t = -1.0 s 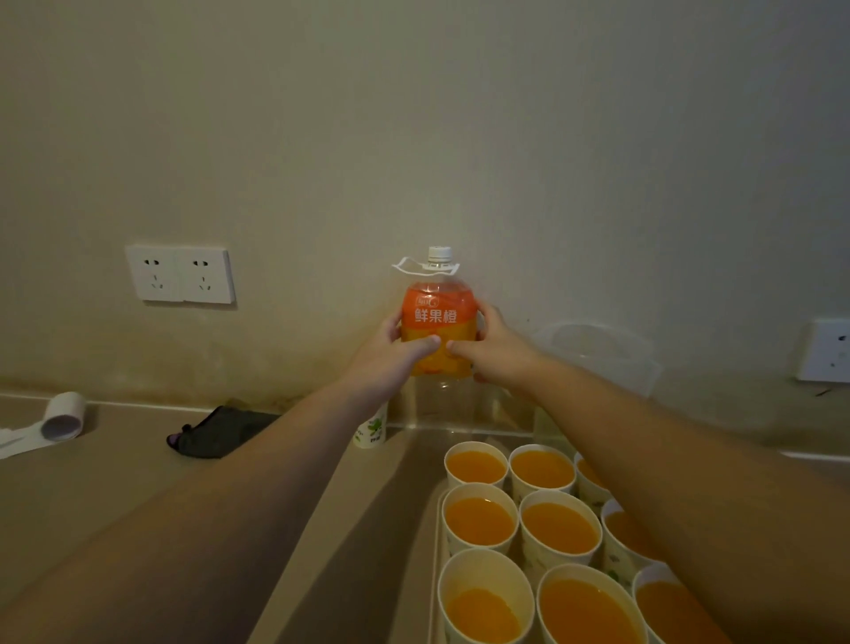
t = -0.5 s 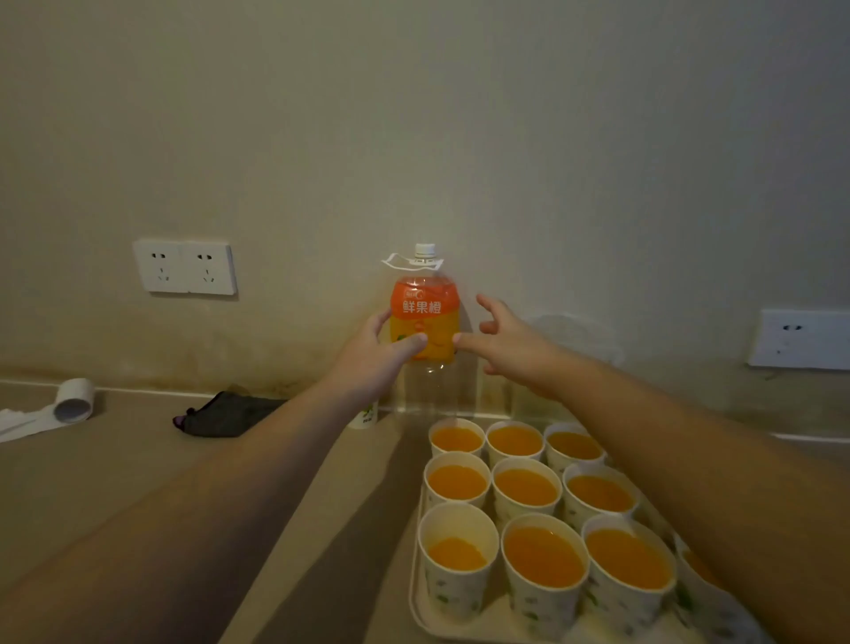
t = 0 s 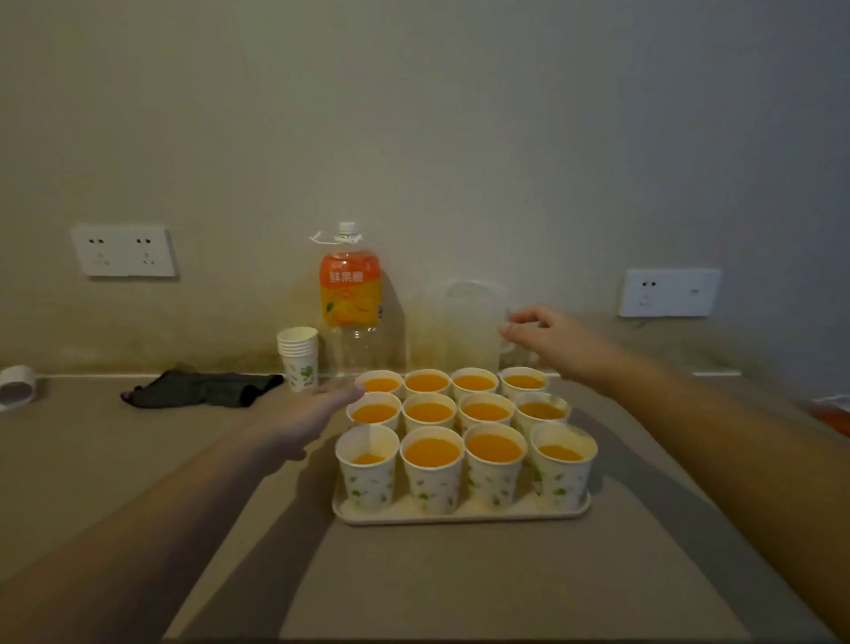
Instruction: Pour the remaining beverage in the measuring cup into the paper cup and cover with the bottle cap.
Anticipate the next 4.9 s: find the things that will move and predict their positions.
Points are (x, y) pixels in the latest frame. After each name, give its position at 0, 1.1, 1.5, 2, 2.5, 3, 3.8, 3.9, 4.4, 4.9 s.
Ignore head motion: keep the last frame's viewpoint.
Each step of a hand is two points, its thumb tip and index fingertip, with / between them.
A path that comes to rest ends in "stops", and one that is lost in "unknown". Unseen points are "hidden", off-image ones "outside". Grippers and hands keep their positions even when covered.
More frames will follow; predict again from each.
tray of juice-filled paper cups: (460, 445) (460, 445) (458, 446) (459, 448) (457, 448) (425, 447) (366, 442) (353, 442) (259, 444) (133, 462)
left hand: (369, 376)/(340, 384) (344, 349)/(331, 427) (336, 441)/(340, 447) (355, 454)/(349, 453) (352, 449)/(345, 447) (319, 447)/(311, 445) (258, 452)/(251, 453) (241, 453)/(235, 455) (126, 463)/(119, 462) outside
right hand: (501, 323)/(507, 318) (557, 367)/(562, 426) (545, 429)/(549, 444) (555, 442)/(556, 450) (554, 439)/(553, 445) (512, 431)/(514, 437) (458, 434)/(463, 437) (449, 433)/(452, 435) (361, 430)/(366, 433) (248, 442)/(256, 440)

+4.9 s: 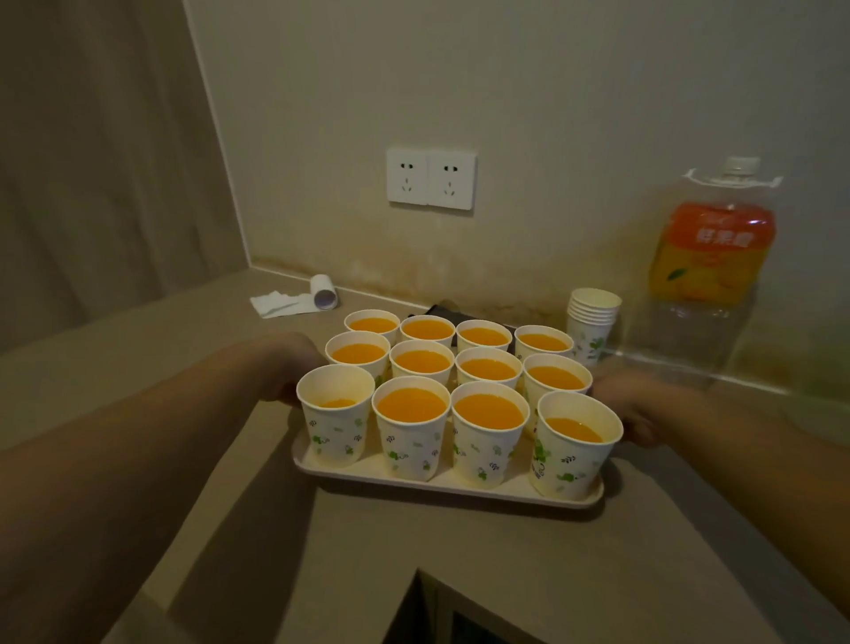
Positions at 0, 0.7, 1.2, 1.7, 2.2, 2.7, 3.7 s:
tray of juice-filled paper cups: (452, 404) (314, 384) (281, 387) (282, 390) (278, 388) (254, 395) (216, 413)
left hand: (331, 391)/(324, 390) (195, 374)/(189, 377) (165, 377)/(164, 382) (167, 384)/(161, 389) (141, 414)/(142, 420) (112, 413)/(105, 424) (75, 414)/(77, 407)
right hand: (558, 416)/(559, 415) (413, 385)/(414, 391) (393, 381)/(387, 386) (388, 382)/(389, 389) (356, 369)/(362, 365) (364, 384)/(366, 383) (323, 419)/(334, 437)

